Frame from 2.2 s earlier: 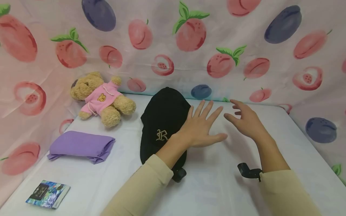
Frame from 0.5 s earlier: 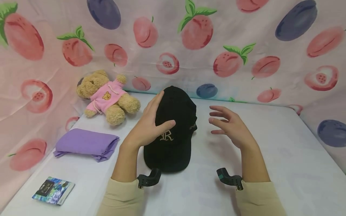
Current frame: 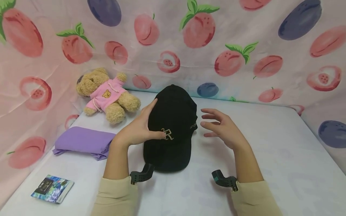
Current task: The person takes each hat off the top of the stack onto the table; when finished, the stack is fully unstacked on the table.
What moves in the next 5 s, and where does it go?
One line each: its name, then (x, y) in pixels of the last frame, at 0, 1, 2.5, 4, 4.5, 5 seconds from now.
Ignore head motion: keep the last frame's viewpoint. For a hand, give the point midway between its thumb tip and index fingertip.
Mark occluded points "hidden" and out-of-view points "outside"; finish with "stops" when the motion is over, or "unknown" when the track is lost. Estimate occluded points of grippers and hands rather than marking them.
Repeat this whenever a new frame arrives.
black cap with gold R logo: (170, 129) (170, 129) (171, 129) (177, 125) (181, 122) (185, 119)
left hand: (163, 115) (158, 125) (158, 125) (163, 116) (166, 114) (170, 113)
right hand: (201, 116) (192, 125) (189, 124) (198, 116) (203, 113) (207, 111)

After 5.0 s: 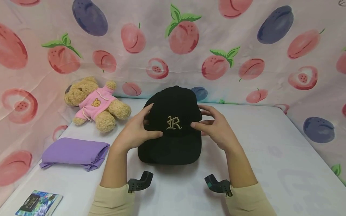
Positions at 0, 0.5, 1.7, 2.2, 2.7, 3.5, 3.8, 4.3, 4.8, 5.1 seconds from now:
black cap with gold R logo: (174, 123) (179, 121) (191, 119) (200, 118) (205, 117) (215, 119) (218, 120) (221, 121) (227, 121) (233, 121)
left hand: (159, 117) (164, 115) (176, 114) (185, 114) (190, 112) (201, 114) (204, 116) (208, 117) (214, 119) (219, 119)
right hand: (195, 114) (200, 112) (211, 109) (221, 108) (226, 109) (235, 111) (238, 112) (239, 113) (246, 115) (249, 114)

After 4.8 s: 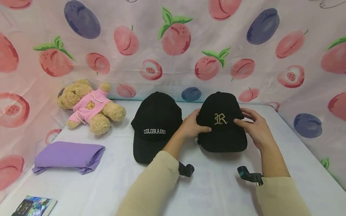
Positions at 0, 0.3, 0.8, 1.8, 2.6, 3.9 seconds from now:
black cap with gold R logo: (221, 120) (226, 120) (233, 120) (237, 123) (242, 124) (245, 122)
left hand: (208, 118) (212, 118) (219, 119) (223, 121) (227, 121) (221, 130)
right hand: (238, 113) (241, 113) (249, 113) (246, 121) (249, 121) (255, 119)

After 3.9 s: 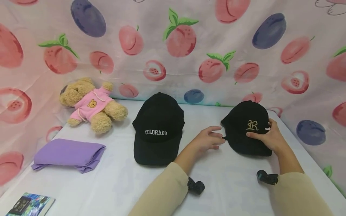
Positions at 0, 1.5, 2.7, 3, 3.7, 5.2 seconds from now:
black cap with gold R logo: (248, 127) (253, 125) (258, 124) (258, 123) (262, 121) (265, 118)
left hand: (224, 134) (206, 144) (195, 146) (193, 147) (176, 144) (141, 121)
right hand: (259, 124) (264, 122) (271, 122) (271, 121) (274, 118) (277, 121)

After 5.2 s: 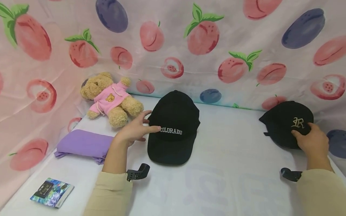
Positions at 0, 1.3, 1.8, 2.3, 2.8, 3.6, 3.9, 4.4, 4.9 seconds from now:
left hand: (157, 119) (161, 124) stops
right hand: (304, 128) (293, 133) (281, 131) (267, 125) (253, 124) (232, 122) (227, 122) (215, 123) (204, 128)

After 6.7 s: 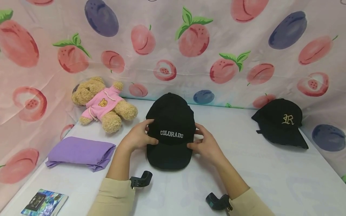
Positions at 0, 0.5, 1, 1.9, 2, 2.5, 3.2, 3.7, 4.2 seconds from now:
black COLORADO cap: (171, 133) (173, 129) (178, 125) (188, 122) (189, 122) (195, 122) (202, 121) (210, 119) (217, 118)
left hand: (157, 130) (158, 127) (162, 122) (169, 120) (171, 120) (177, 120) (184, 119) (191, 118) (199, 117)
right hand: (191, 133) (195, 129) (199, 125) (209, 120) (211, 119) (217, 117) (225, 116) (233, 115) (240, 115)

